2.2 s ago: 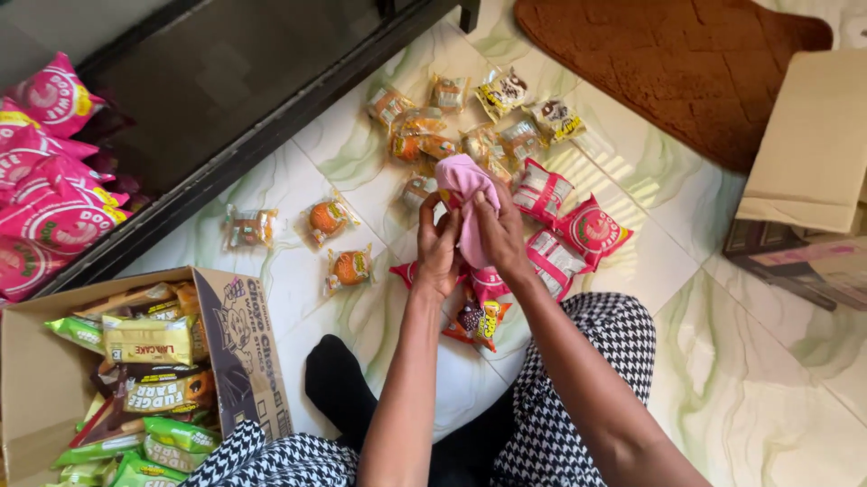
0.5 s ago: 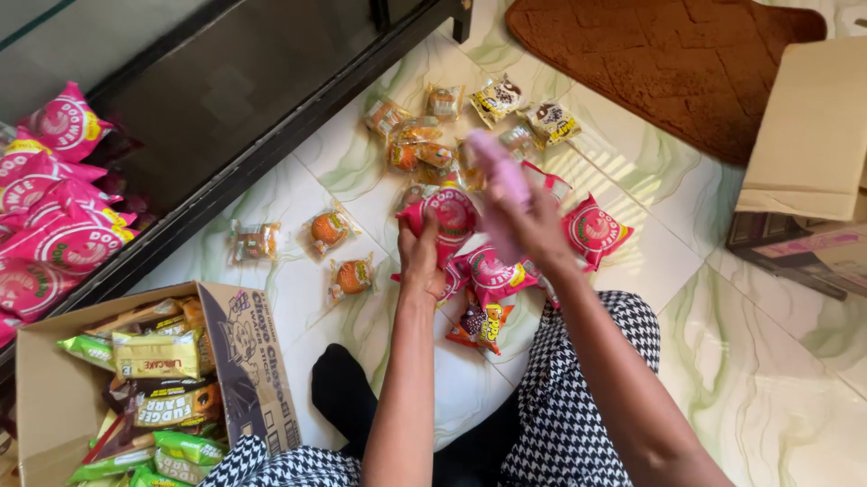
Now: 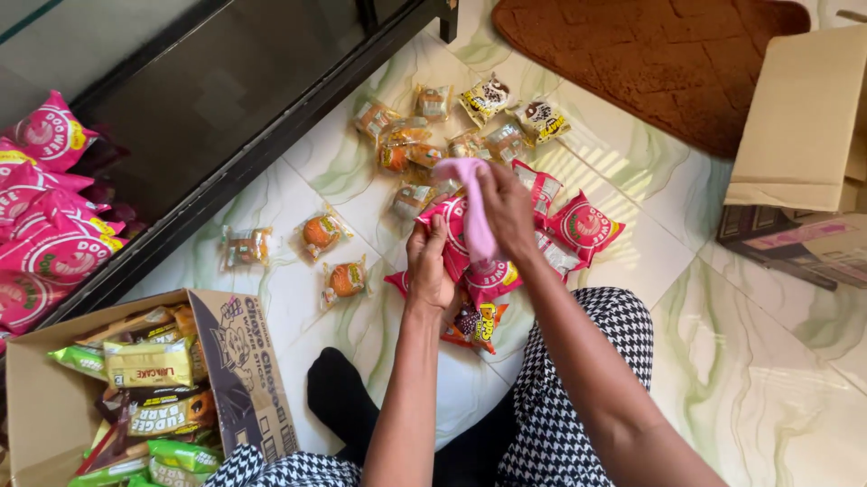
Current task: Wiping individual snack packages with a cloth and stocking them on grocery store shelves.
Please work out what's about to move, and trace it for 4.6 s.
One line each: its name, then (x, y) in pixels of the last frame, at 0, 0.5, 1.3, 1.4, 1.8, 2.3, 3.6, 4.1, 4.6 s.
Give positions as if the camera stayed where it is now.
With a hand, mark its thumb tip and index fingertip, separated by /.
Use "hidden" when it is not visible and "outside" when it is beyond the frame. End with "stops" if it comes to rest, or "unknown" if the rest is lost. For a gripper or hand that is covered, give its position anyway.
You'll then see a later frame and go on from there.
pink cloth: (471, 203) (518, 216) stops
pink Doowee donut packet: (450, 230) (414, 209) outside outside outside outside outside hidden hidden
left hand: (435, 213)/(444, 198) (382, 211)/(378, 195) (71, 134)/(27, 117) (33, 132)/outside outside outside outside (248, 186)/(240, 136) (482, 377)/(473, 289)
right hand: (480, 172)/(473, 164) (436, 212)/(463, 170) (111, 125)/(98, 83) (75, 124)/(52, 80) (12, 97)/outside (15, 104)/outside (24, 118)/outside (289, 160)/(264, 129) (492, 341)/(461, 258)

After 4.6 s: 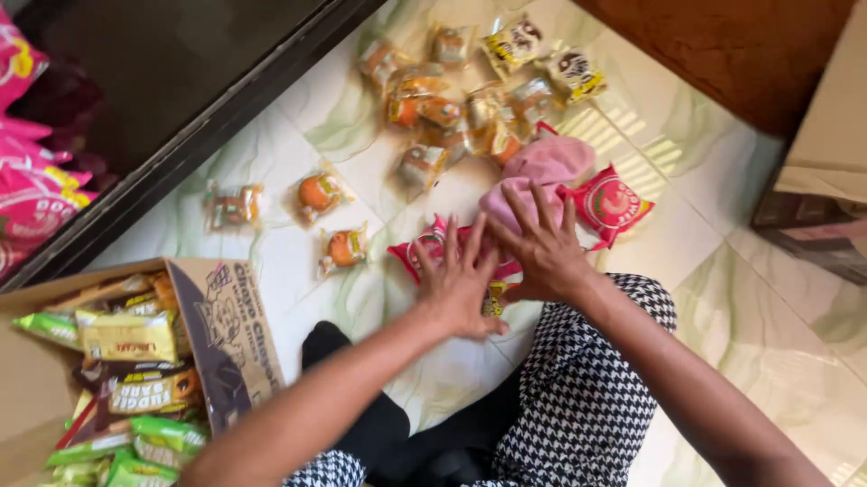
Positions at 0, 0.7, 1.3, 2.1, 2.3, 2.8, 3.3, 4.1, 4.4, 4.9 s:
pink cloth: (538, 179) (550, 162) (422, 213) (392, 217) (437, 186) (451, 221) (397, 187) (479, 175) stops
pink Doowee donut packet: (427, 253) (402, 202) (395, 206) (400, 208) (401, 209) (416, 163) (380, 183) (402, 164) (405, 153) (160, 50)
left hand: (500, 338)/(494, 249) (405, 207)/(377, 162) (414, 224)/(404, 203) (405, 214)/(402, 197) (407, 217)/(400, 198) (375, 173)/(394, 159) (391, 188)/(405, 167) (358, 168)/(388, 141) (384, 169)/(348, 131) (86, 85)/(18, 44)
right hand: (509, 301)/(485, 215) (509, 204)/(522, 162) (435, 207)/(420, 171) (394, 218)/(390, 199) (434, 179)/(437, 173) (434, 189)/(435, 174) (385, 214)/(383, 173) (395, 196)/(413, 142) (416, 147)/(399, 141) (145, 65)/(127, 20)

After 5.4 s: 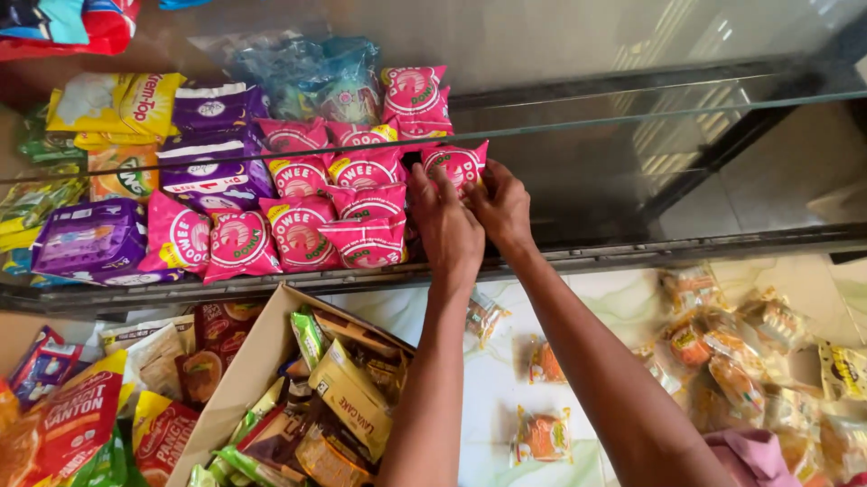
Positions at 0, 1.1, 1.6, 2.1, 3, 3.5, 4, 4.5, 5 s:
pink cloth: (752, 457) (752, 457) (752, 457) (728, 465) outside outside outside outside (778, 462)
pink Doowee donut packet: hidden hidden hidden outside outside outside outside outside (756, 479)
left hand: (460, 201)/(434, 165) (490, 203)/(466, 176) (685, 362)/(695, 325) (698, 478)/(691, 457) (713, 476)/(700, 443) outside/(746, 470) outside/(731, 465) (748, 486)/(749, 453) (713, 455)/(708, 425)
right hand: (468, 183)/(478, 161) (495, 193)/(501, 169) (706, 335)/(713, 302) (714, 485)/(718, 457) outside outside (825, 482)/(814, 459) outside/(799, 486) outside

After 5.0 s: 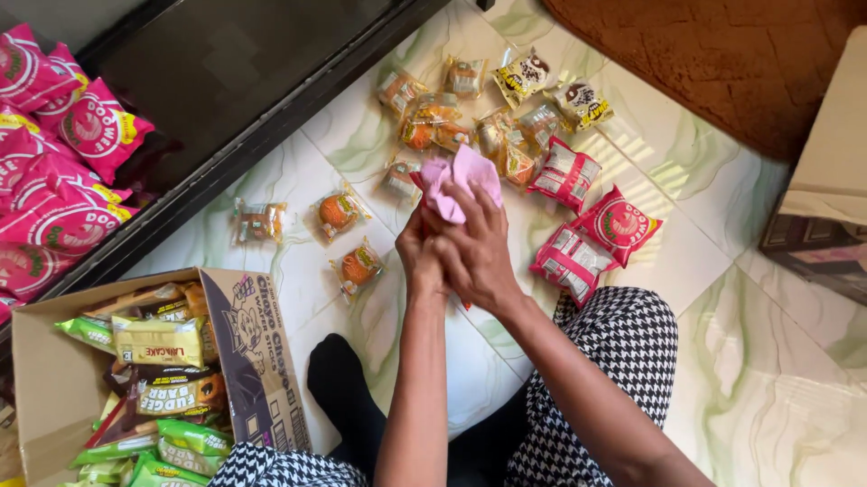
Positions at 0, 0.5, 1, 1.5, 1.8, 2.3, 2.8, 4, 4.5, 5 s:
pink cloth: (461, 183) (527, 196) stops
pink Doowee donut packet: (99, 129) (99, 129) (99, 129) (99, 129) (99, 129) (73, 112) (54, 99) hidden hidden hidden
pink Doowee donut packet: (431, 203) (451, 181) (336, 126) (159, 124) (142, 151) (153, 155) (139, 136) hidden hidden hidden
left hand: (438, 211)/(435, 192) (451, 217)/(449, 186) (305, 139)/(262, 104) (81, 136)/outside (82, 165)/outside (63, 156)/(47, 125) (49, 101)/(26, 100) (19, 79)/outside (356, 134)/(376, 95) (534, 203)/(542, 175)
right hand: (437, 250)/(431, 219) (479, 175)/(467, 166) (336, 147)/(330, 103) (137, 134)/(120, 91) (126, 152)/(103, 114) (80, 99)/(91, 88) (66, 88)/(46, 63) (126, 118)/(100, 54) (450, 151)/(452, 104) (551, 208)/(552, 166)

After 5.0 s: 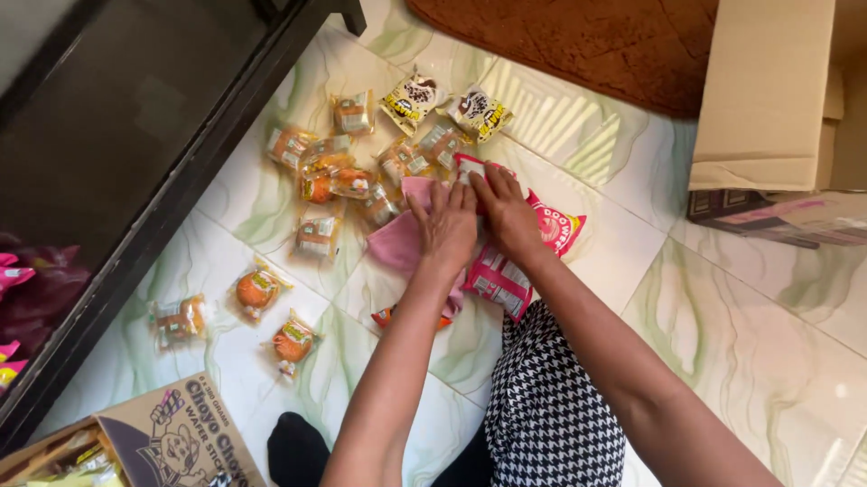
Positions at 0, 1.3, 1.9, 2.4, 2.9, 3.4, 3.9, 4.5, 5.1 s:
pink cloth: (406, 237) (317, 297) (336, 291) (387, 241) (351, 279) (348, 256) stops
pink Doowee donut packet: (481, 179) hidden (297, 275) (325, 276) (328, 295) (287, 284) (236, 336) outside outside
left hand: (465, 217)/(464, 186) (337, 288)/(335, 275) (287, 264)/(312, 255) (327, 273)/(316, 265) (336, 279)/(326, 274) (334, 288)/(304, 269) (272, 306)/(258, 282) outside outside
right hand: (483, 215)/(472, 174) (307, 288)/(299, 269) (328, 288)/(319, 247) (375, 219)/(375, 201) (340, 248)/(331, 233) (318, 254)/(329, 245) (304, 302)/(297, 295) outside outside

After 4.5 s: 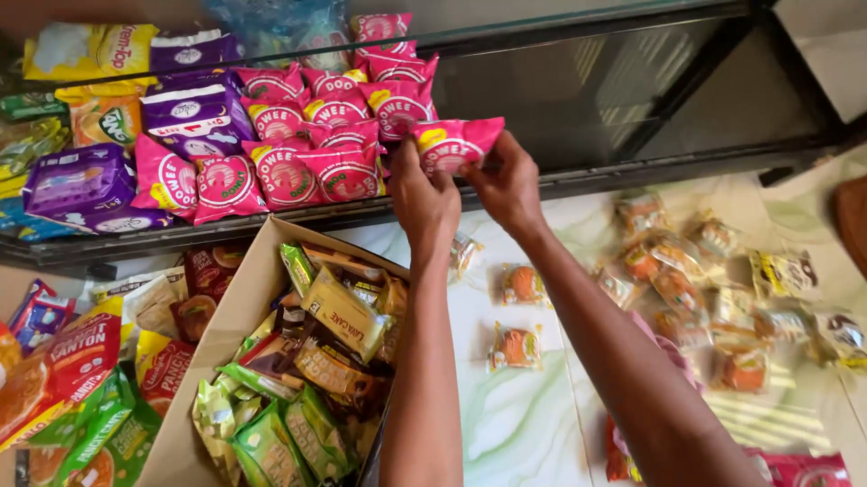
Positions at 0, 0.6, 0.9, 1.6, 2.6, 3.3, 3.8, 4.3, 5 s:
pink cloth: (664, 349) (664, 349) (664, 349) (664, 349) (574, 315) (643, 318) (648, 311) (649, 315) (681, 334)
pink Doowee donut packet: (457, 146) (408, 96) (425, 94) hidden (618, 194) stops
pink Doowee donut packet: (736, 454) (736, 454) (736, 454) (736, 454) (654, 383) (601, 357) (607, 335) (602, 313) (620, 342)
pink Doowee donut packet: (810, 472) (810, 472) (810, 472) (810, 472) (696, 328) (864, 373) stops
left hand: (441, 166)/(421, 135) (430, 165)/(392, 135) (431, 163)/(393, 135) (728, 432)/(759, 375) (643, 397)/(655, 363) (608, 333)/(611, 318) (598, 333)/(601, 325) (592, 317)/(591, 304) (598, 336)/(581, 305)
right hand: (461, 163)/(475, 143) (422, 148)/(432, 121) (433, 153)/(448, 99) (742, 372)/(763, 348) (569, 336)/(588, 294) (634, 341)/(663, 306) (659, 322)/(664, 309) (649, 338)/(657, 322) (675, 348)/(687, 332)

